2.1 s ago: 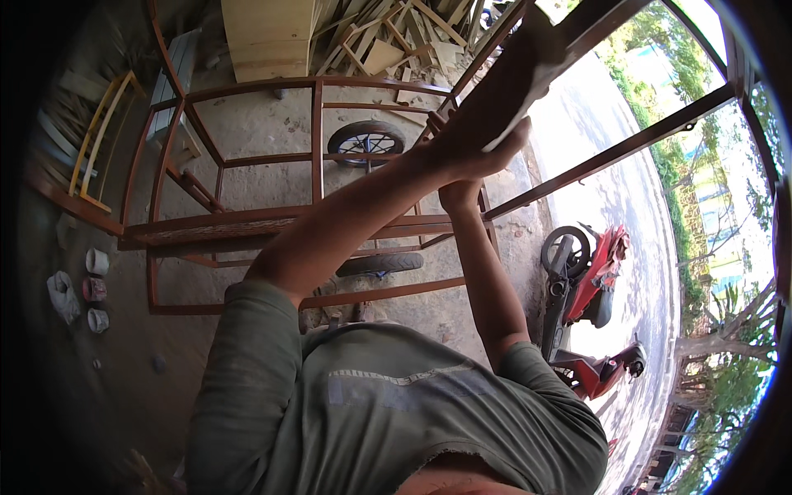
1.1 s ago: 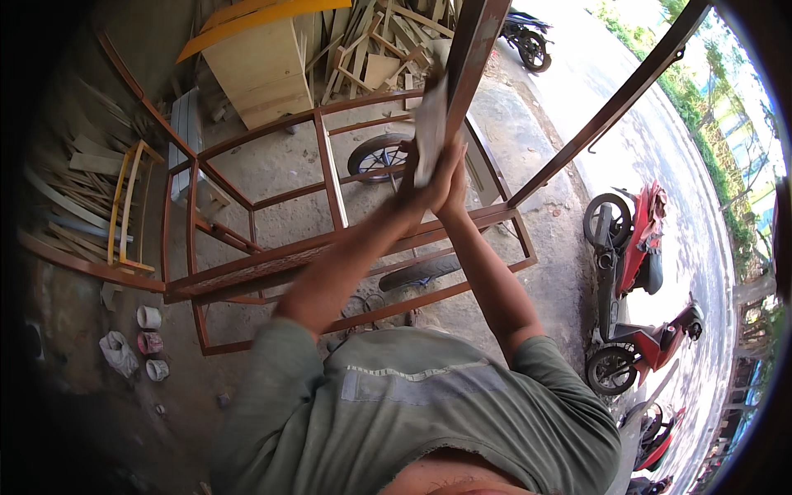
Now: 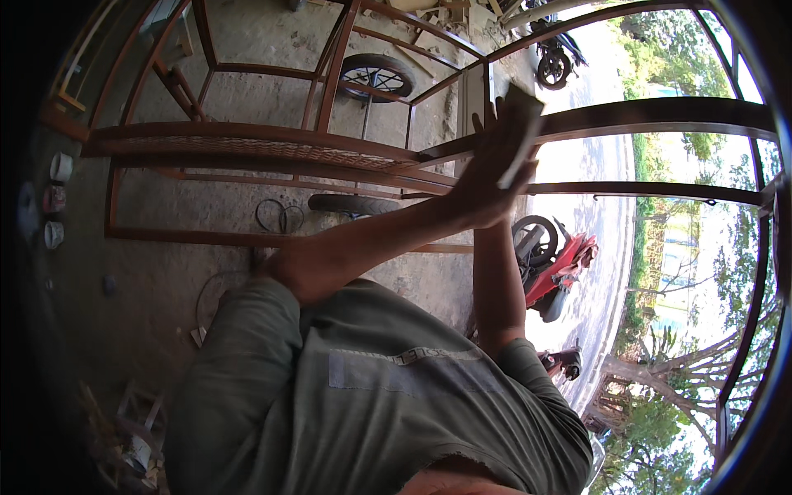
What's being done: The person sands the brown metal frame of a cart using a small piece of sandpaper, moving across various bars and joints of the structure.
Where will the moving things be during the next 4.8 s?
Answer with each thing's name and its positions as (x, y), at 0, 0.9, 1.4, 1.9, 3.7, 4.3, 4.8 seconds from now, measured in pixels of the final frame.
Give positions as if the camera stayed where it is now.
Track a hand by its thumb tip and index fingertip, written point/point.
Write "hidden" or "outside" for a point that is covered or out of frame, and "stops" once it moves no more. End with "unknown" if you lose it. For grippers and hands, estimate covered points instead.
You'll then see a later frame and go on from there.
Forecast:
gray sandpaper sheet: (522, 134) (669, 116) (746, 94) (700, 66) (712, 97) (628, 135) (546, 121)
left hand: (532, 168)/(520, 114) (649, 153)/(679, 108) (722, 124)/(731, 86) (745, 114)/(727, 83) (728, 143)/(711, 115) (664, 167)/(663, 139) (552, 149)/(566, 97)
right hand: (533, 143)/(518, 112) (519, 128)/(504, 103) (523, 129)/(507, 98) (513, 119)/(499, 88) (499, 116)/(485, 86) (506, 129)/(502, 98) (507, 123)/(498, 93)

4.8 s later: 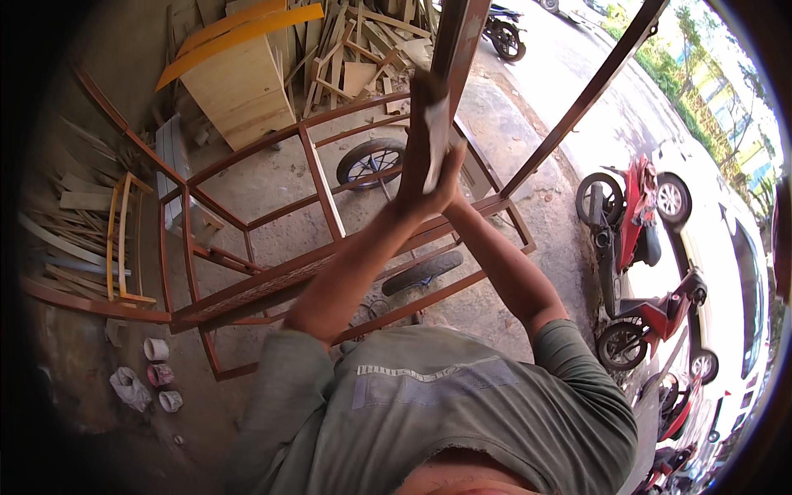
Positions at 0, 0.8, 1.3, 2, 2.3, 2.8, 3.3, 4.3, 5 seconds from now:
gray sandpaper sheet: (434, 134) (386, 254) (542, 230) (544, 220) (605, 232) (548, 214) (508, 211) (490, 218) (487, 202)
left hand: (458, 148)/(434, 101) (360, 251)/(368, 239) (492, 255)/(492, 250) (539, 204)/(540, 201) (508, 165)/(516, 158) (449, 172)/(413, 133) outside unknown
right hand: (437, 149)/(423, 130) (452, 267)/(415, 258) (570, 243)/(562, 235) (540, 215)/(535, 207) (599, 225)/(595, 215) (545, 221)/(540, 211) (501, 219)/(500, 198) (482, 222)/(485, 194) (481, 210)/(481, 180)

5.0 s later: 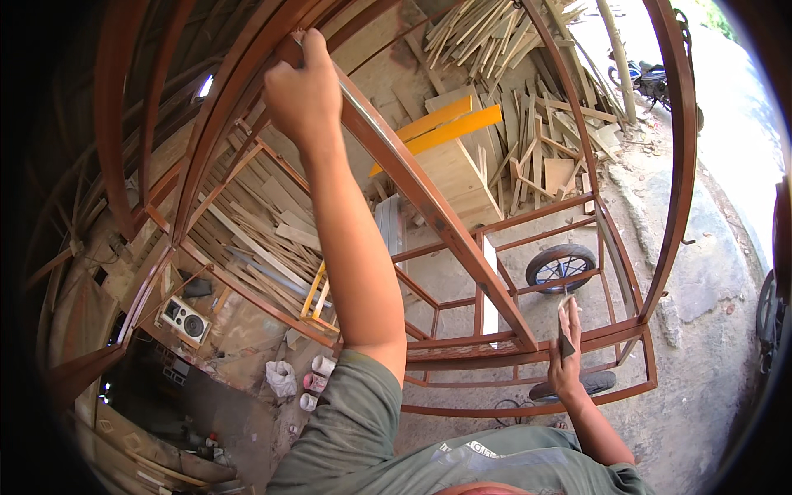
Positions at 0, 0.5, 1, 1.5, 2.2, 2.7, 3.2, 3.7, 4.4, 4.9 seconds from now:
gray sandpaper sheet: (564, 329) (453, 216) (356, 94) (359, 62) (509, 302) (534, 340) (533, 345) (506, 315) (546, 367) (343, 234)
left hand: (317, 40)/(323, 75) (396, 189)/(411, 159) (398, 195)/(407, 164) (398, 192)/(414, 159) (388, 190)/(409, 153) (378, 184)/(446, 184) (372, 180)/(436, 186) (371, 179)/(429, 189) (481, 268)/(519, 286) (532, 319)/(545, 324)
right hand: (556, 336)/(563, 306) (440, 247)/(440, 181) (351, 141)/(338, 65) (326, 111)/(328, 44) (477, 320)/(495, 275) (512, 346)/(525, 318) (518, 349)/(523, 326) (494, 337)/(507, 301) (573, 377)/(565, 356) (367, 244)/(322, 204)

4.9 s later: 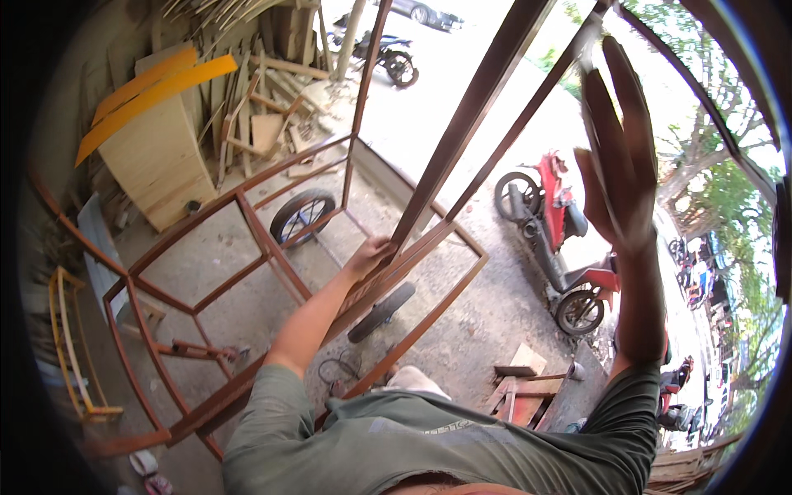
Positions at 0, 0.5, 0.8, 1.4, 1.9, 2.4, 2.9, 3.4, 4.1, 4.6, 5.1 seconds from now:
gray sandpaper sheet: (594, 124) (530, 77) outside outside outside (531, 49) (598, 9) (422, 242) (402, 265) (415, 239) (406, 257)
left hand: (396, 246)/(401, 248) (406, 252)/(407, 253) (405, 256)/(404, 254) (406, 248)/(407, 254) (406, 248)/(409, 252) (405, 250)/(406, 250) (409, 250)/(410, 252) (390, 228)/(412, 249) (354, 220)/(380, 222) stops
right hand: (581, 138)/(595, 78) (536, 99)/(524, 79) (580, 4)/(564, 2) outside outside (548, 42)/(544, 20) (601, 40)/(604, 12) (450, 245)/(435, 220) (412, 268)/(390, 248) (426, 256)/(399, 241) (409, 268)/(388, 254)

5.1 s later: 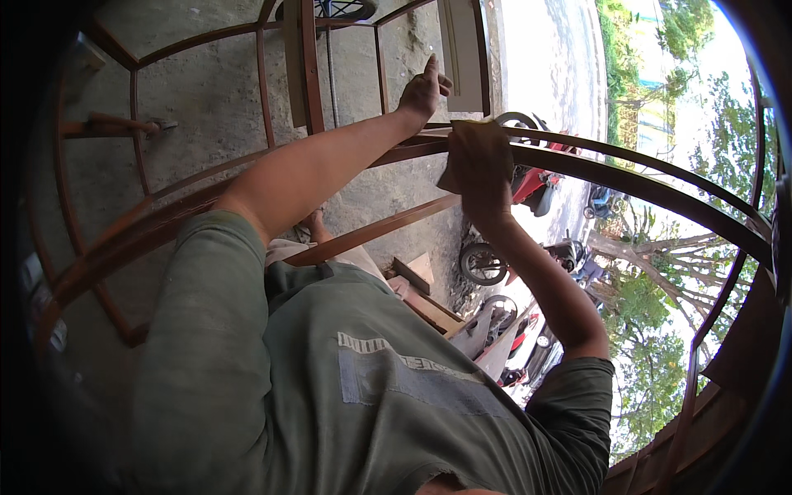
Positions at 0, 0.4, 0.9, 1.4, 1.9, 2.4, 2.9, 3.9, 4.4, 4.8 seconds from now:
gray sandpaper sheet: (473, 155) (479, 156) (737, 304) (755, 290) (774, 271) (728, 235) (486, 283) (527, 201) (556, 149) (566, 113)
left hand: (433, 58)/(449, 88) (437, 69)/(449, 93) (425, 60)/(445, 79) (449, 96)/(449, 114) (469, 142)/(465, 142) (461, 147)/(459, 144) (515, 154)/(504, 135) unknown
right hand: (464, 166)/(456, 136) (482, 172)/(469, 139) (730, 281)/(741, 273) unknown

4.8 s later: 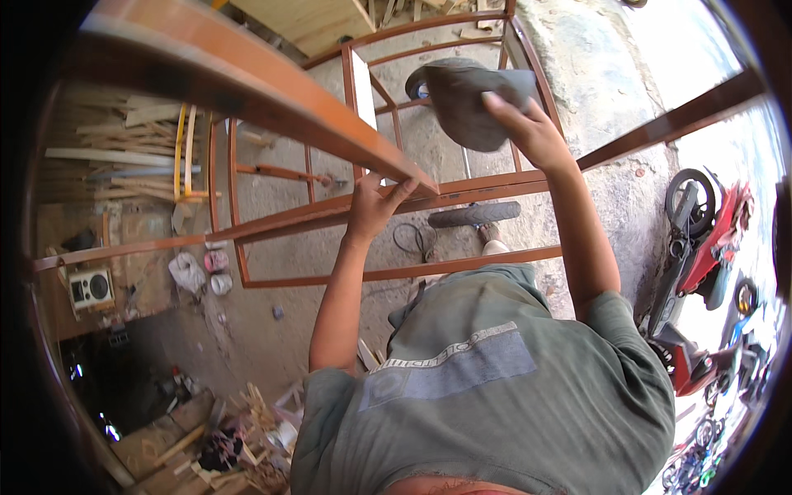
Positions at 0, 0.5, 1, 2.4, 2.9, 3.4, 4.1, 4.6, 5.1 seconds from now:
gray sandpaper sheet: (476, 104) (413, 174) (439, 165) (415, 112) (367, 54) hidden hidden hidden hidden
left hand: (418, 186)/(408, 169) (330, 171)/(326, 161) (332, 170)/(328, 158) (342, 165)/(328, 153) (374, 171)/(378, 146) (415, 161)/(409, 146) (406, 166)/(409, 155) (405, 167)/(407, 157) (379, 177)/(391, 156)
right hand: (495, 97)/(473, 90) (425, 172)/(425, 185) (435, 172)/(430, 181) (418, 111)/(392, 115) outside unknown

